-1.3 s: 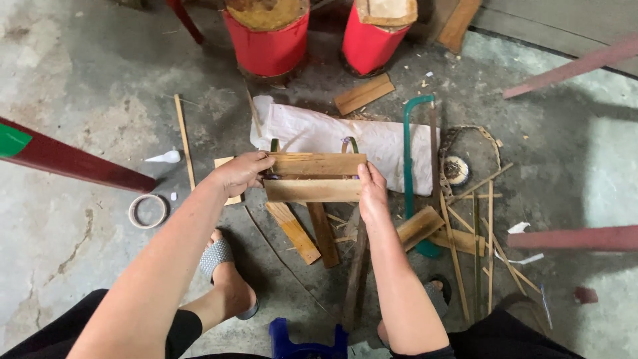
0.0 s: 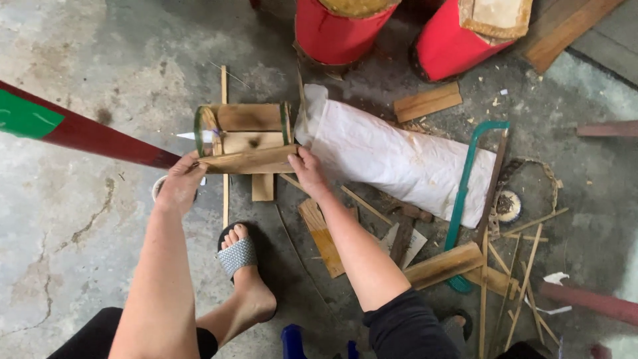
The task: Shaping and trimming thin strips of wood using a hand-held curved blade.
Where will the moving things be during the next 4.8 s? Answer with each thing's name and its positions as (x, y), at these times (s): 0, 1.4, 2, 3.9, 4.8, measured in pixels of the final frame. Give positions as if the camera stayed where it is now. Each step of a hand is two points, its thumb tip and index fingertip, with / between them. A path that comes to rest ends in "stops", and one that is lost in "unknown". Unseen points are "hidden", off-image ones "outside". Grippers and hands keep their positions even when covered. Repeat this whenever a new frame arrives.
thin bamboo strip: (483, 294) (483, 294) (480, 276) (478, 230) (401, 184)
left hand: (209, 162)/(207, 147) (285, 134)/(257, 112) (406, 181)/(415, 158) (471, 216)/(485, 204) (355, 147)/(360, 139)
right hand: (285, 156)/(288, 150) (455, 252)/(459, 243) (483, 309)/(482, 311) outside outside

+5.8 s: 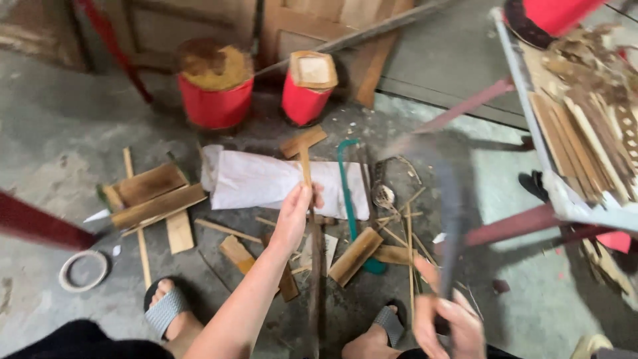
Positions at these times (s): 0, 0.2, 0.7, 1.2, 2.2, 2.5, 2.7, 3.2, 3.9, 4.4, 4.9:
curved billhook with wooden handle: (449, 254) (448, 255) (394, 271) (378, 273) (373, 270) stops
thin bamboo strip: (308, 184) (332, 203) (354, 233) (353, 238) (353, 240) (346, 236) stops
left hand: (305, 185)/(321, 193) (328, 204)/(337, 213) (361, 230)/(364, 239) (363, 235)/(369, 242) (360, 235)/(367, 241) (354, 233)/(357, 240) (358, 235)/(365, 241) (357, 232)/(364, 240) (354, 233)/(360, 241) stops
right hand: (438, 304)/(417, 262) (438, 296)/(416, 253) (389, 279)/(381, 241) (368, 278)/(369, 288) (366, 271)/(355, 259) (362, 263)/(353, 243) (363, 268)/(352, 251) (363, 268)/(353, 265) (363, 271)/(355, 265) (362, 271)/(352, 264) (362, 270)/(353, 250)

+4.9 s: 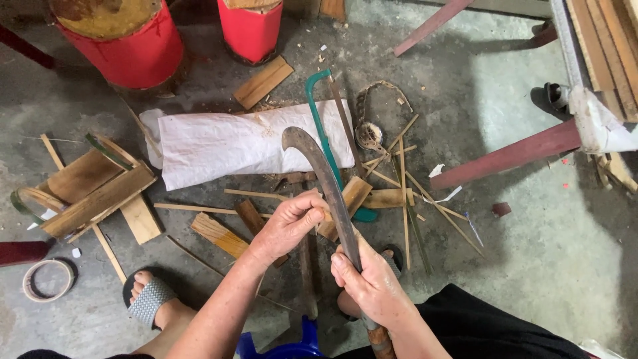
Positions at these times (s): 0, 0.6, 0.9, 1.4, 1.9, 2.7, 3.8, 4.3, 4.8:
curved billhook with wooden handle: (349, 241) (349, 243) (352, 242) (354, 246) (340, 250) (319, 255) (312, 206) (308, 200) (312, 204)
thin bamboo strip: (314, 219) (316, 223) (315, 223) (311, 214) (279, 202) (289, 189) (257, 63) (245, 54) (247, 55)
left hand: (323, 211)/(330, 219) (323, 216)/(333, 221) (325, 218)/(339, 221) (312, 207)/(310, 223) (248, 176)/(254, 168) (297, 190)/(301, 179) (278, 60)/(273, 46) (275, 58)/(263, 24) (276, 49)/(268, 28)
right hand: (335, 255)/(323, 230) (336, 258)/(326, 233) (340, 261)/(328, 233) (340, 262)/(342, 211) (328, 240)/(323, 213) (295, 223)/(289, 196) (284, 175)/(294, 142) (284, 169)/(291, 136) (283, 171)/(288, 138)

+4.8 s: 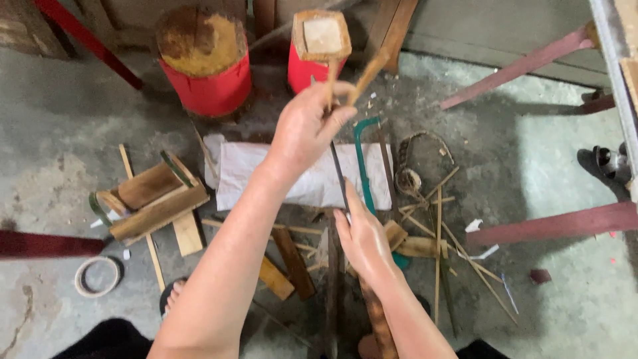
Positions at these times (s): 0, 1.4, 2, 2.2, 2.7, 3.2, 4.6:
curved billhook with wooden handle: (359, 244) (370, 221) (418, 262) (400, 262) (387, 269) (358, 268) (445, 307)
thin bamboo strip: (329, 108) (243, 126) (224, 241) (249, 269) (328, 310) (208, 225) (312, 217)
split-off bamboo sliver: hidden (380, 117) (534, 169) (494, 179) (459, 183) (397, 183) (402, 292)
left hand: (355, 106)/(351, 88) (237, 93)/(251, 77) (214, 200)/(233, 176) (242, 218)/(271, 204) (335, 268)/(345, 237) (209, 225)/(226, 201) (282, 196)/(300, 201)
right hand: (336, 209)/(344, 178) (358, 203)/(357, 193) (404, 248)/(412, 192) (388, 245)/(401, 194) (376, 259)/(379, 209) (351, 249)/(359, 221) (438, 328)/(409, 259)

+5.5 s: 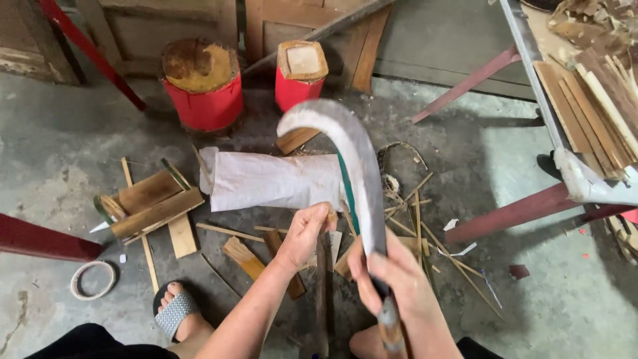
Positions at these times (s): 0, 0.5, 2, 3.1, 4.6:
curved billhook with wooden handle: (375, 249) (359, 259) (359, 256) (372, 248) (381, 253)
thin bamboo strip: (324, 219) (327, 223) (331, 224) (344, 229) (353, 239)
split-off bamboo sliver: (354, 234) hidden hidden (357, 212) (366, 220)
left hand: (325, 206)/(330, 232) (331, 212)/(330, 235) (335, 217)/(337, 234) (349, 227)/(364, 227) (358, 238)/(375, 233)
right hand: (371, 257)/(361, 268) (343, 259)/(336, 254) (344, 253)/(341, 223) (347, 253)/(356, 271) (355, 257)/(378, 281)

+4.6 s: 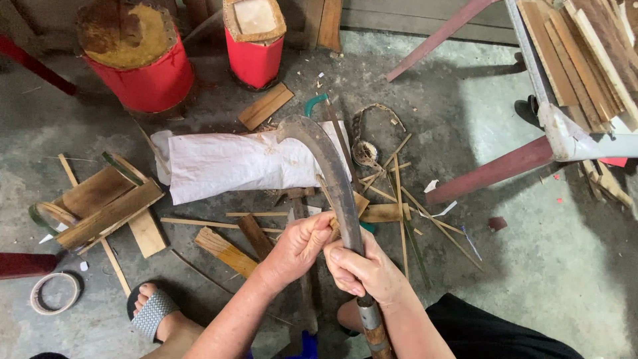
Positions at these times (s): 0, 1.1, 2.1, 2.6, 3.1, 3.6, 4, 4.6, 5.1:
curved billhook with wooden handle: (353, 244) (382, 244) (366, 255) (356, 252) (335, 255) (330, 256) (345, 251) (333, 257) (323, 270)
thin bamboo strip: (323, 227) (299, 235) (302, 234) (299, 232) (302, 219) (301, 221) (294, 215) (270, 205) (263, 203)
split-off bamboo sliver: (334, 209) hidden hidden hidden (336, 214) (343, 220) (350, 228) (343, 225) (343, 233)
left hand: (328, 227)/(348, 217) (318, 223)/(300, 242) (313, 224)/(299, 243) (310, 217)/(297, 240) (317, 212)/(301, 210) (321, 214)/(302, 229) (299, 207)/(290, 227) (266, 202)/(265, 223) (253, 202)/(250, 218)
right hand: (325, 253)/(351, 276) (355, 243)/(345, 194) (345, 259)/(324, 208) (335, 254)/(315, 206) (318, 228)/(313, 236) (308, 232)/(311, 240) (321, 223)/(323, 239) (313, 229)/(306, 221) (299, 233)/(297, 219)

